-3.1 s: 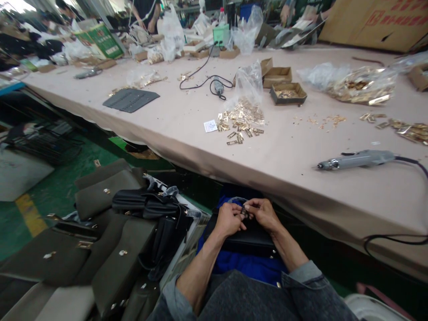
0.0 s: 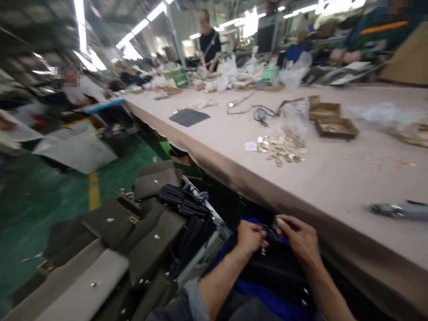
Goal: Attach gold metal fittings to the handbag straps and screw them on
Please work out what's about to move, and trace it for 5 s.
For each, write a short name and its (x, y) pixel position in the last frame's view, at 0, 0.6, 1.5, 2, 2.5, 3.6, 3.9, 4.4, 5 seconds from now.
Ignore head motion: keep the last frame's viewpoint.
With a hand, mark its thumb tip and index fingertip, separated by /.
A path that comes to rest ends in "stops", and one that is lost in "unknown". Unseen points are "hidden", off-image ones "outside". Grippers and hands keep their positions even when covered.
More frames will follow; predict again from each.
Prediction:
black handbag: (276, 270) (276, 273) (274, 271) (274, 271) (274, 272) (277, 267) (280, 270) (284, 272) (286, 273)
gold metal clasp fitting: (269, 232) (270, 233) (268, 232) (269, 231) (269, 231) (275, 233) (277, 234) stops
left hand: (255, 219)/(255, 227) (272, 238)/(274, 234) (269, 238)/(272, 233) (270, 237)/(272, 233) (271, 237)/(273, 233) (275, 238)/(281, 239) (279, 240)/(282, 243) stops
right hand: (280, 218)/(277, 219) (273, 229)/(272, 229) (272, 229)/(269, 228) (272, 230)/(270, 227) (272, 230)/(270, 228) (276, 229)/(271, 229) (278, 229)/(274, 230) (283, 234)/(275, 229) (284, 235)/(278, 234)

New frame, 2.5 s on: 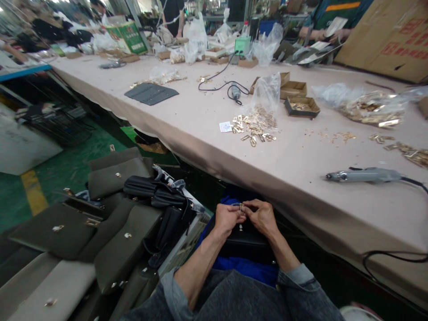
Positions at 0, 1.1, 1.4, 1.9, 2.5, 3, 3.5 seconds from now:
black handbag: (246, 243) (249, 238) (251, 240) (254, 240) (256, 241) (251, 242) (251, 241)
gold metal clasp fitting: (241, 208) (246, 209) stops
left hand: (243, 213)/(245, 209) (247, 213)/(251, 213) (250, 214)/(253, 216) (248, 214)/(252, 217) stops
right hand: (243, 207)/(242, 205) (247, 205)/(243, 205) (249, 205)/(245, 206) (254, 208)/(246, 206) (254, 209)/(249, 209) (253, 209)/(248, 208) (250, 205)/(246, 205)

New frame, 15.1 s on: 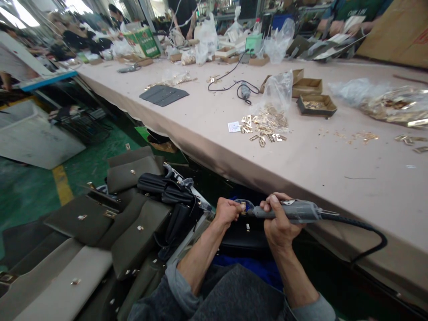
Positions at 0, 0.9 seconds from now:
grey electric screwdriver: (286, 211) (268, 210)
right hand: (274, 196)/(277, 197) (251, 202)/(253, 203)

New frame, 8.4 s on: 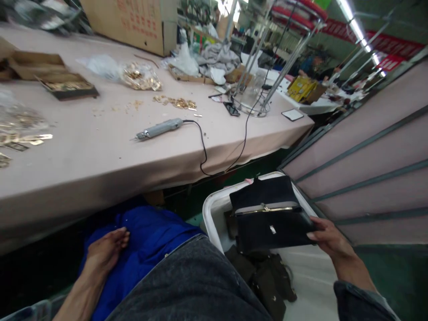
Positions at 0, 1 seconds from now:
left hand: (127, 232)/(127, 230) (3, 302)/outside
right hand: (310, 234)/(298, 219) (106, 225)/(108, 214)

